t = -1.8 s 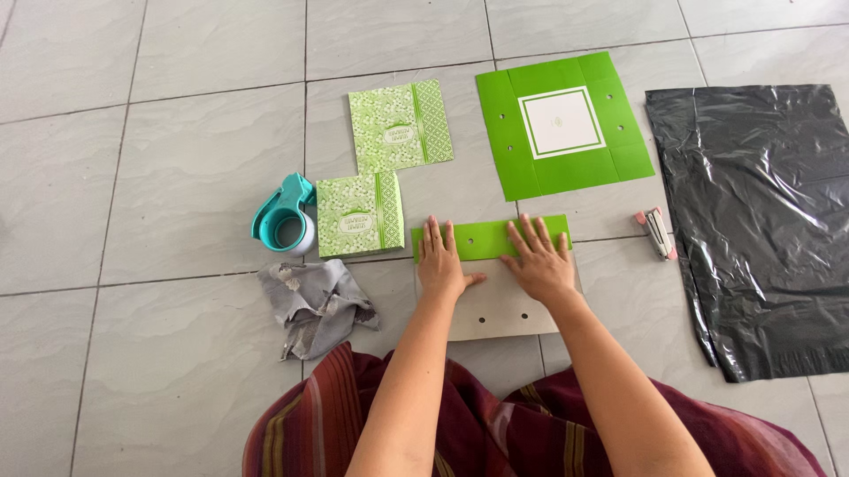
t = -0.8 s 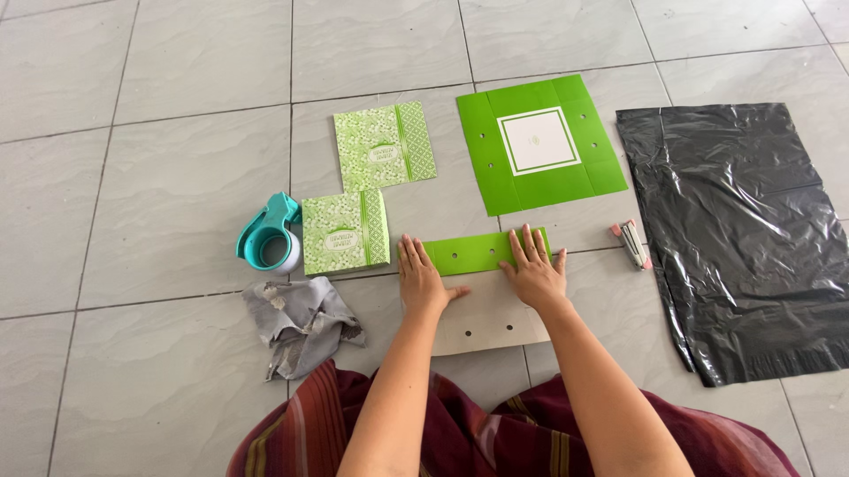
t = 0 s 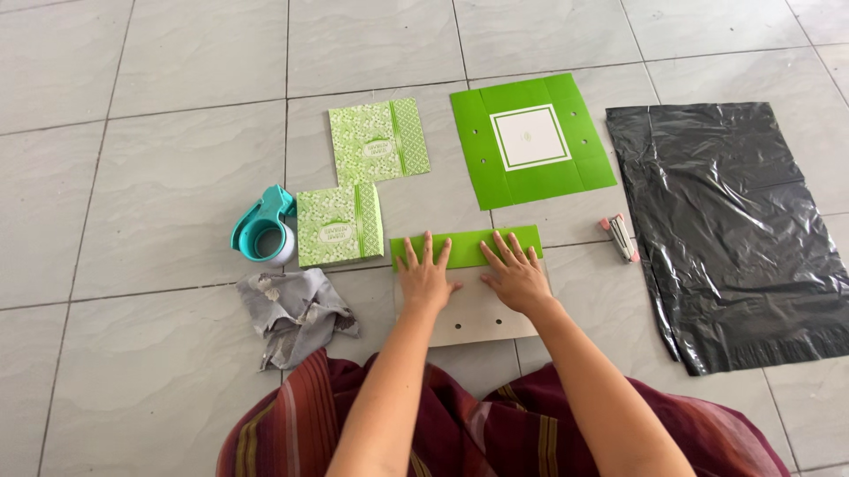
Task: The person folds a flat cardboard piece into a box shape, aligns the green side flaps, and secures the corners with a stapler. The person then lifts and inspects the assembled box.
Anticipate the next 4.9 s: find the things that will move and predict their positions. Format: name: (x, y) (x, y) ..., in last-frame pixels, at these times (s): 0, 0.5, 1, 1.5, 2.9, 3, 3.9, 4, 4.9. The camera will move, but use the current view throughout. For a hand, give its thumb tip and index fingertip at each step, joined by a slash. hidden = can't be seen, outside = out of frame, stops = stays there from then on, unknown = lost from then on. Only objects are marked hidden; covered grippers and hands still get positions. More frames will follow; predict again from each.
left hand: (463, 287)/(449, 238) (452, 288)/(443, 245) (445, 270)/(419, 232) (443, 272)/(435, 236) (441, 270)/(430, 233) (440, 272)/(430, 234) (443, 281)/(430, 241) (447, 292)/(431, 239) (443, 303)/(428, 224)
right hand: (482, 278)/(483, 243) (483, 273)/(499, 237) (499, 263)/(505, 231) (487, 270)/(512, 232) (463, 274)/(463, 241) (456, 277)/(454, 246) (485, 267)/(485, 235) (504, 261)/(506, 227) (504, 257)/(497, 234)

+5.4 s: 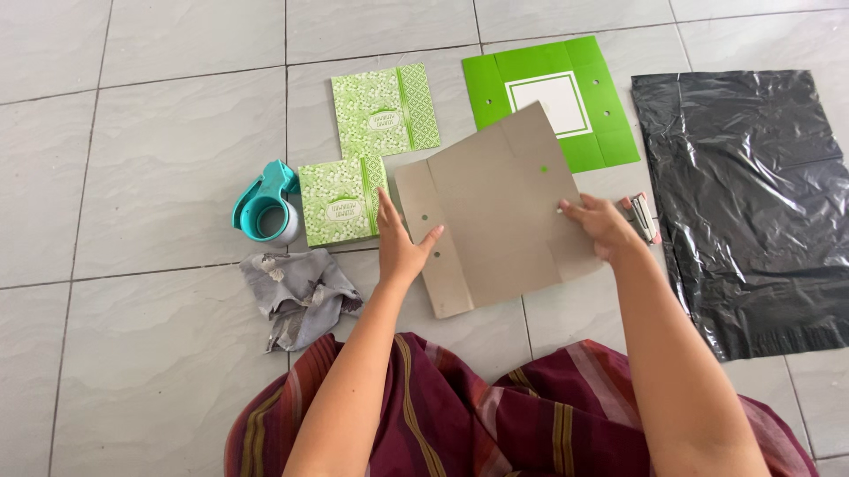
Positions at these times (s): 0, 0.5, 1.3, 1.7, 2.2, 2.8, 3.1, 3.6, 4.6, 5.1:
green and brown cardboard box blank: (497, 212) (488, 240) (485, 239) (485, 241) (486, 247) (487, 247) (487, 253) (483, 254) stops
left hand: (442, 227)/(376, 188) (420, 255)/(445, 227) (454, 276)/(462, 224) (452, 277)/(455, 219) (457, 273)/(435, 180) (454, 275)/(460, 215) (450, 257)/(456, 217) (463, 245)/(454, 202) (472, 289)/(455, 228) (467, 278)/(460, 220)
right hand: (563, 202)/(562, 202) (546, 245)/(571, 222) (486, 233)/(469, 158) (486, 232)/(480, 162) (512, 243)/(483, 212) (505, 244)/(482, 203) (495, 246)/(480, 210) (481, 256)/(480, 212) (506, 274)/(494, 232) (465, 263)/(465, 227)

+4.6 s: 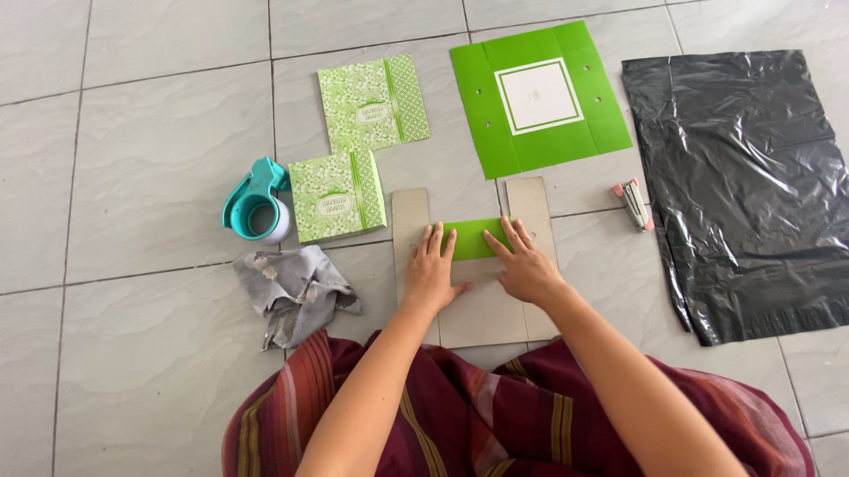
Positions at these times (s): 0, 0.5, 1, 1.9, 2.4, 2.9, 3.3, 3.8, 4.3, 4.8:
green and brown cardboard box blank: (476, 265) (477, 260) (476, 248) (471, 249) (473, 254) (475, 253) stops
left hand: (470, 290)/(452, 229) (465, 279)/(457, 221) (457, 246)/(450, 211) (452, 250)/(451, 212) (439, 245)/(428, 211) (452, 252)/(449, 220) (449, 248)/(447, 214) (458, 237)/(453, 209) (453, 250)/(439, 216) (456, 251)/(443, 208)
right hand: (504, 275)/(492, 233) (463, 264)/(462, 229) (460, 246)/(469, 210) (458, 248)/(464, 212) (490, 237)/(499, 209) (470, 250)/(474, 213) (493, 245)/(502, 209) (465, 250)/(461, 217) (494, 251)/(505, 212) (502, 243)/(494, 206)

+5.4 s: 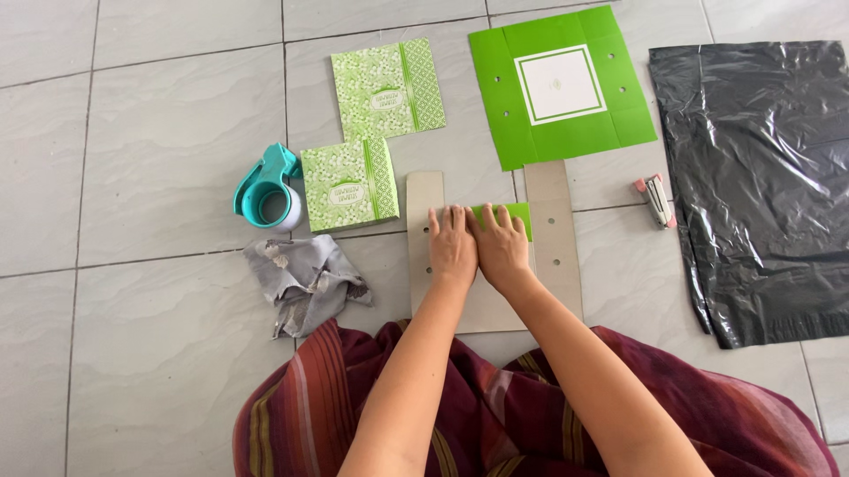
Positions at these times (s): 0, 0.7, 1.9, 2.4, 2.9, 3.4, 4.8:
left hand: (467, 231)/(461, 206) (466, 248)/(463, 205) (469, 255)/(467, 203) (467, 238)/(466, 202) (469, 242)/(453, 205) (479, 248)/(468, 200) (475, 254)/(462, 204)
right hand: (482, 241)/(469, 207) (537, 239)/(509, 205) (518, 236)/(496, 203) (478, 235)/(474, 207) (541, 233)/(519, 205) (501, 238)/(511, 202) (513, 247)/(529, 205)

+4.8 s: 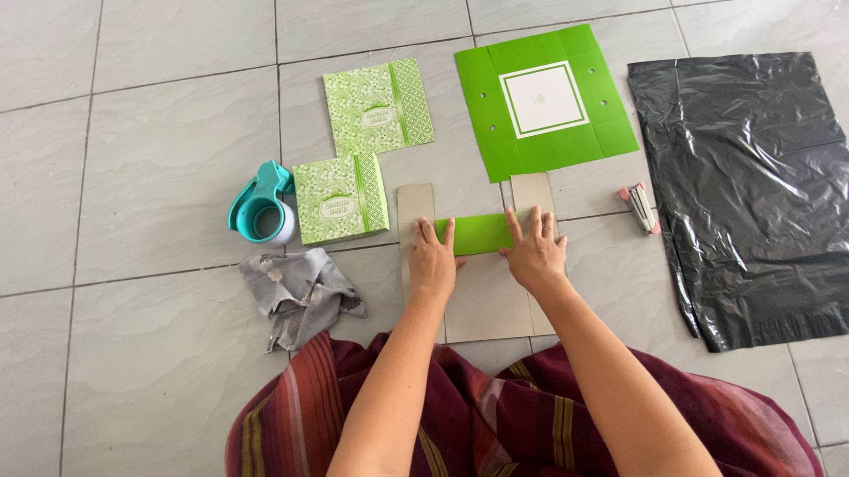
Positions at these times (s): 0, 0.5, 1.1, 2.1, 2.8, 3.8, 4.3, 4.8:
left hand: (465, 259)/(451, 210) (450, 255)/(451, 224) (462, 245)/(452, 216) (446, 254)/(436, 215) (463, 252)/(459, 210) (464, 248)/(468, 202) (467, 232)/(471, 206) (473, 226)/(478, 184)
right hand: (501, 252)/(516, 210) (471, 252)/(469, 220) (492, 247)/(472, 218) (501, 241)/(514, 207) (479, 245)/(470, 207) (527, 249)/(511, 204) (529, 236)/(535, 189) (518, 253)/(539, 190)

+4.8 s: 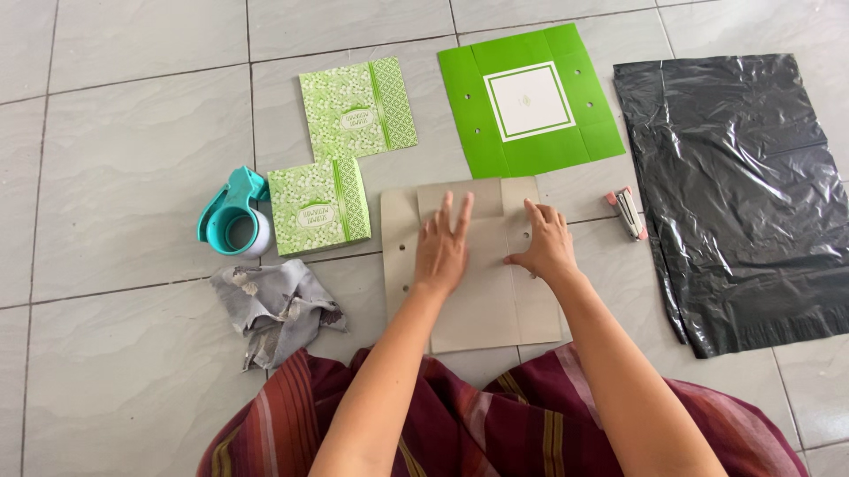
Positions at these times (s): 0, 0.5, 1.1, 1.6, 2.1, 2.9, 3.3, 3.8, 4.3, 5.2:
left hand: (461, 238)/(466, 195) (492, 269)/(473, 210) (480, 263)/(478, 197) (513, 277)/(511, 222) (499, 263)/(503, 217) (518, 256)/(507, 219) (524, 258)/(509, 212) (501, 244)/(504, 211) (509, 236)/(508, 218) (458, 257)/(470, 220)
right hand: (508, 266)/(529, 201) (523, 245)/(519, 164) (531, 240)/(518, 210) (534, 256)/(522, 217) (535, 250)/(521, 215) (540, 258)/(522, 219) (549, 256)/(537, 215) (527, 245)/(528, 214) (526, 249)/(515, 220) (509, 259)/(512, 219)

